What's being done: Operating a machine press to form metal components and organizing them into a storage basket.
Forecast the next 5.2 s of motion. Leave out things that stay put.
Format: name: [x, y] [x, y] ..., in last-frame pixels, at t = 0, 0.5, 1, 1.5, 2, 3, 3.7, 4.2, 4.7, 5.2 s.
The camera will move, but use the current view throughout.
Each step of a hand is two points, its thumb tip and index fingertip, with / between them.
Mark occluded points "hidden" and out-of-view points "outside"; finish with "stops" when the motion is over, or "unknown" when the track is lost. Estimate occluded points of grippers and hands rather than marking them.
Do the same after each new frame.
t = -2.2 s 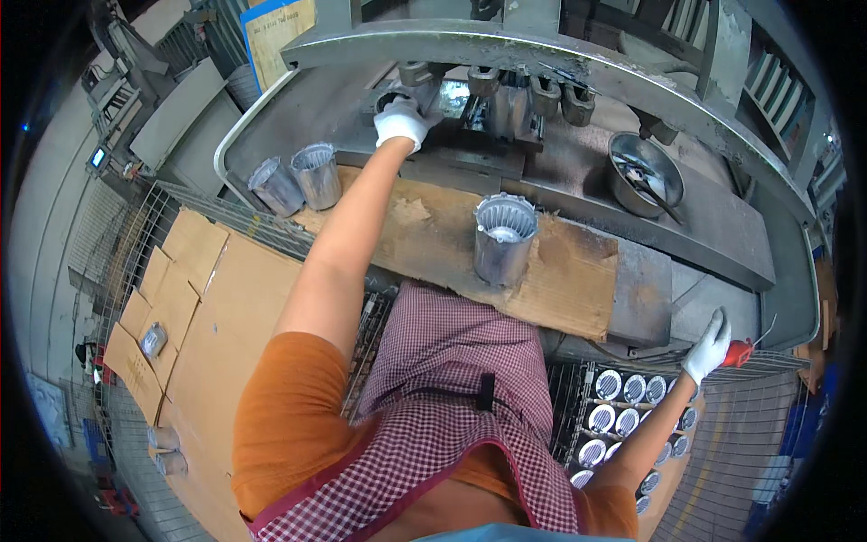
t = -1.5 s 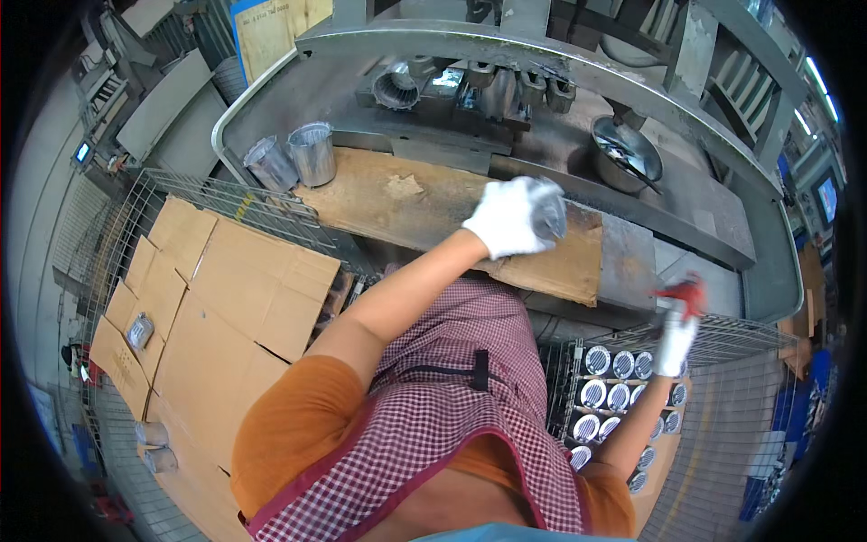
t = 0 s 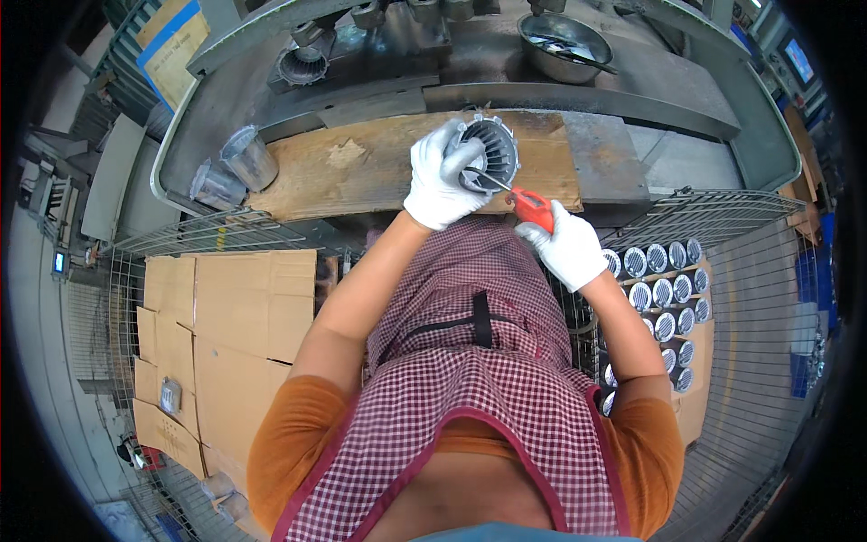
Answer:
finned metal cup casting: [485, 154] [429, 144] [427, 146] [427, 146] [427, 146] [427, 146] [427, 146] [475, 191] [581, 245] [672, 312]
red air blow gun: [531, 207] [743, 156] [719, 193] stops
dark-handled brush: [580, 60] [580, 60] [580, 60] [580, 60] [573, 51] outside [587, 59] [571, 48] stops
left hand: [495, 181]/[478, 140] [435, 146]/[392, 112] [375, 147]/[356, 135] [377, 147]/[362, 141] [375, 145]/[363, 143] [370, 145]/[363, 144] [391, 145]/[371, 118] [468, 228]/[453, 200] [550, 291]/[569, 226] [656, 209]/[660, 158]
right hand: [518, 229]/[548, 218] [722, 147]/[730, 147] [669, 152]/[679, 151] [658, 124]/[669, 126] [582, 67]/[600, 74] outside [584, 74]/[605, 64] [587, 179]/[598, 164] [653, 238]/[573, 195] [682, 320]/[685, 321]

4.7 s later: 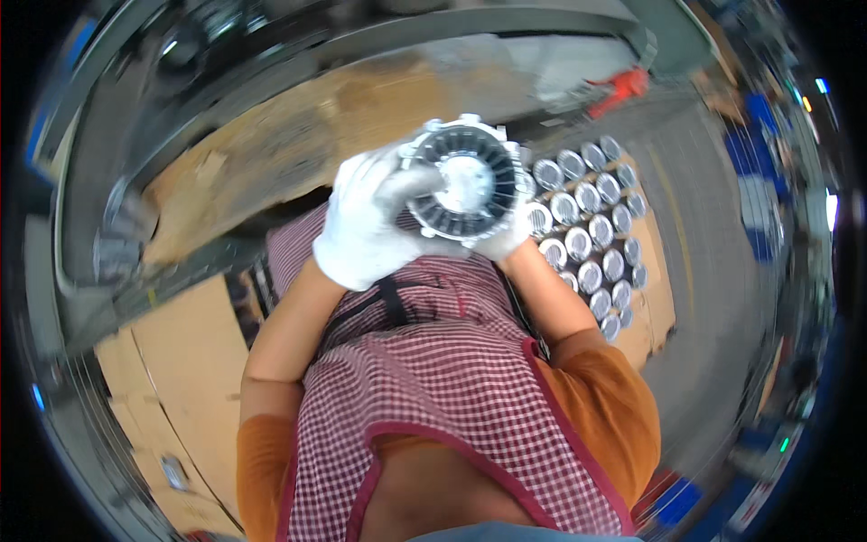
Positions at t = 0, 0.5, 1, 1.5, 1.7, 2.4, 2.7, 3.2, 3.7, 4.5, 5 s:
finned metal cup casting: [463, 182] [602, 214] [658, 235] [637, 240] [631, 201] hidden hidden hidden hidden hidden hidden
finned metal cup casting: [130, 213] [130, 213] [130, 213] [130, 213] [130, 213] [130, 213] [128, 224] [178, 163] [175, 175] stops
left hand: [444, 242]/[438, 167] [549, 116]/[540, 61] [554, 90]/[523, 72] [557, 92]/[532, 75] [560, 93]/[524, 75] [253, 126]/[250, 118] [121, 221]/[118, 214] [197, 116]/[183, 131] [171, 407]/[170, 413] [257, 528]/outside [262, 529]/[270, 540]
right hand: [550, 148]/[444, 128] [615, 220]/[619, 219] [652, 222]/[675, 236] [635, 230]/[641, 238] [645, 205]/[655, 210] [546, 45]/[553, 50] [548, 37]/[557, 37] [556, 33]/[564, 32] [527, 80]/[551, 69] [494, 122]/[512, 106] [498, 78]/[511, 61]

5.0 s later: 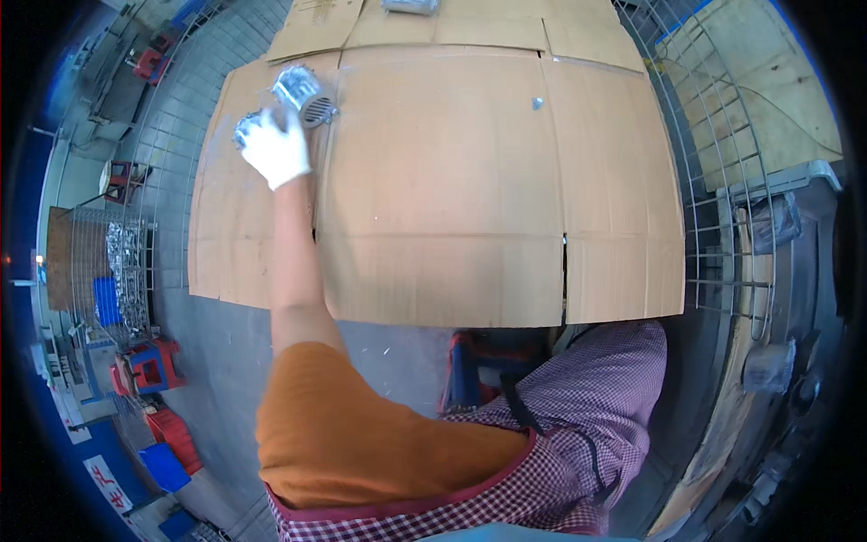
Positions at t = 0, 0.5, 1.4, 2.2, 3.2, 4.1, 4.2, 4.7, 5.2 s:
finned metal cup casting: [305, 95] [305, 95] [357, 57] [391, 81] [701, 235] [687, 226] stops
finned metal cup casting: [252, 133] [279, 93] [297, 75] [352, 122] [698, 219] hidden hidden hidden [673, 208]
left hand: [294, 105]/[271, 105] [315, 68]/[305, 41] [357, 44]/[350, 33] [362, 71]/[350, 67] [695, 250]/[713, 235] [729, 412]/[748, 398] [731, 412]/[753, 399] [721, 402]/[736, 390] [722, 427]/[744, 410]
right hand: [650, 532]/outside [639, 537]/outside outside outside outside outside outside outside outside

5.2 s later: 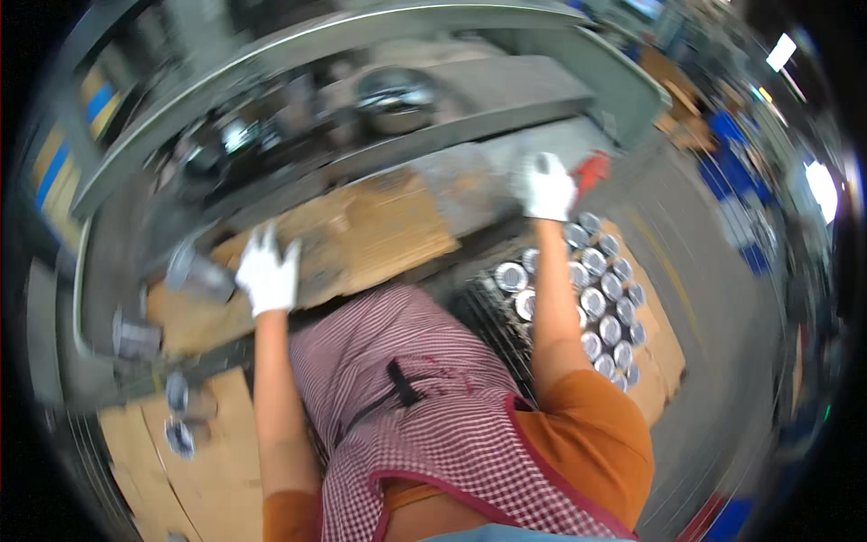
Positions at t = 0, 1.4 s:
finned metal cup casting: [203, 160] [187, 166]
finned metal cup casting: [291, 108] [337, 200]
left hand: [304, 238]/[280, 218] [235, 155]/[214, 168]
right hand: [539, 162]/[549, 163] [296, 202]/[309, 189]

